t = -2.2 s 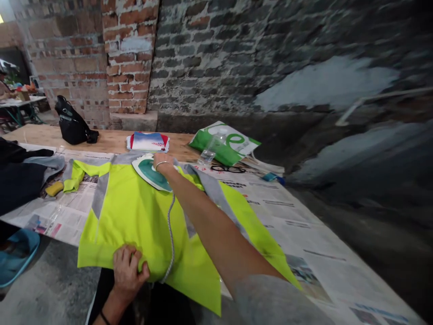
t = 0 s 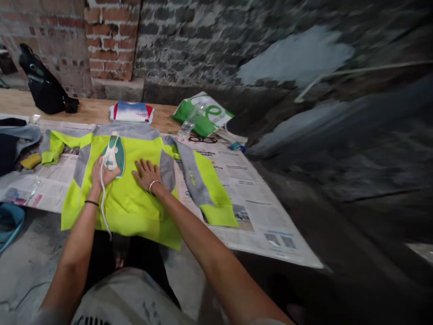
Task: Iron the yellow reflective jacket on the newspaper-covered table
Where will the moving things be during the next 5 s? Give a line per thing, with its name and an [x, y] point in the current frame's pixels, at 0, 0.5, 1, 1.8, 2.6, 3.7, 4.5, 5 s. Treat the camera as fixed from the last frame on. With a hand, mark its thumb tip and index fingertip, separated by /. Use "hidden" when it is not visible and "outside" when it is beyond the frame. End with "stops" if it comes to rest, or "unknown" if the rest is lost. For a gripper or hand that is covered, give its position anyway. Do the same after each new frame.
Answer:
teal and white iron: [113, 156] [111, 178] [120, 176] [134, 172] [119, 151] [110, 168] [128, 157] [136, 170]
left hand: [117, 170]/[107, 159] [114, 194]/[102, 178] unknown
right hand: [133, 172]/[136, 162] [133, 172]/[136, 162] [148, 179]/[151, 169] [150, 180]/[152, 170] [150, 178]/[151, 169] [149, 179]/[151, 169] [149, 178]/[151, 168] [158, 188]/[156, 178]

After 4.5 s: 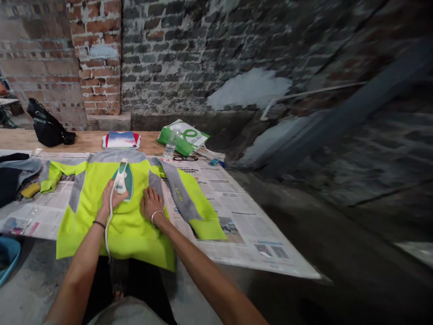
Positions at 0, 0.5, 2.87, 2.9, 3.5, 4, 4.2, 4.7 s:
teal and white iron: [122, 181] [130, 193] [104, 181] [103, 180] [120, 182] [124, 184] [113, 189] [111, 191]
left hand: [126, 198]/[118, 186] [132, 205]/[127, 192] unknown
right hand: [144, 200]/[145, 190] [152, 210]/[150, 200] [152, 210]/[149, 199] [152, 210]/[150, 199] [152, 210]/[149, 199] [153, 210]/[150, 199] [152, 210]/[150, 200] [115, 180]/[118, 173]

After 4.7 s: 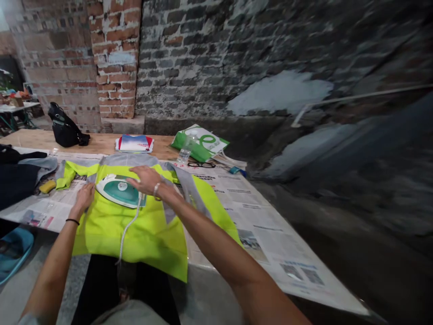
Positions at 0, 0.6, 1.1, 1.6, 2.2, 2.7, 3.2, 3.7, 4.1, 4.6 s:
teal and white iron: [122, 190] [131, 173] [134, 203] [134, 194] [137, 180] [130, 209] [130, 173] [136, 191] [134, 210] [138, 172]
left hand: [91, 191]/[94, 186] [95, 184]/[97, 179] [95, 184]/[97, 179] [113, 222]/[94, 203] [115, 229]/[94, 209] [115, 227]/[93, 207] [117, 231]/[95, 209] [115, 228]/[95, 207] [114, 227]/[94, 206] [116, 231]/[96, 209]
right hand: [127, 181]/[130, 174] [126, 168]/[131, 163] [127, 199]/[133, 191] [125, 188]/[132, 181] [129, 177]/[137, 172] [117, 204]/[126, 195] [120, 169]/[129, 164] [125, 188]/[134, 182] [124, 207]/[132, 198] [130, 166]/[139, 162]

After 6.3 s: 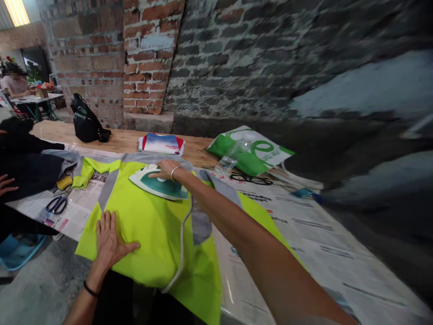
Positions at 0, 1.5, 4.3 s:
teal and white iron: [158, 182] [167, 202] [163, 192]
left hand: [133, 243]/[113, 213] [142, 251]/[114, 216] [141, 250]/[114, 216]
right hand: [146, 177]/[157, 172] [154, 193]/[161, 190] [149, 187]/[158, 183]

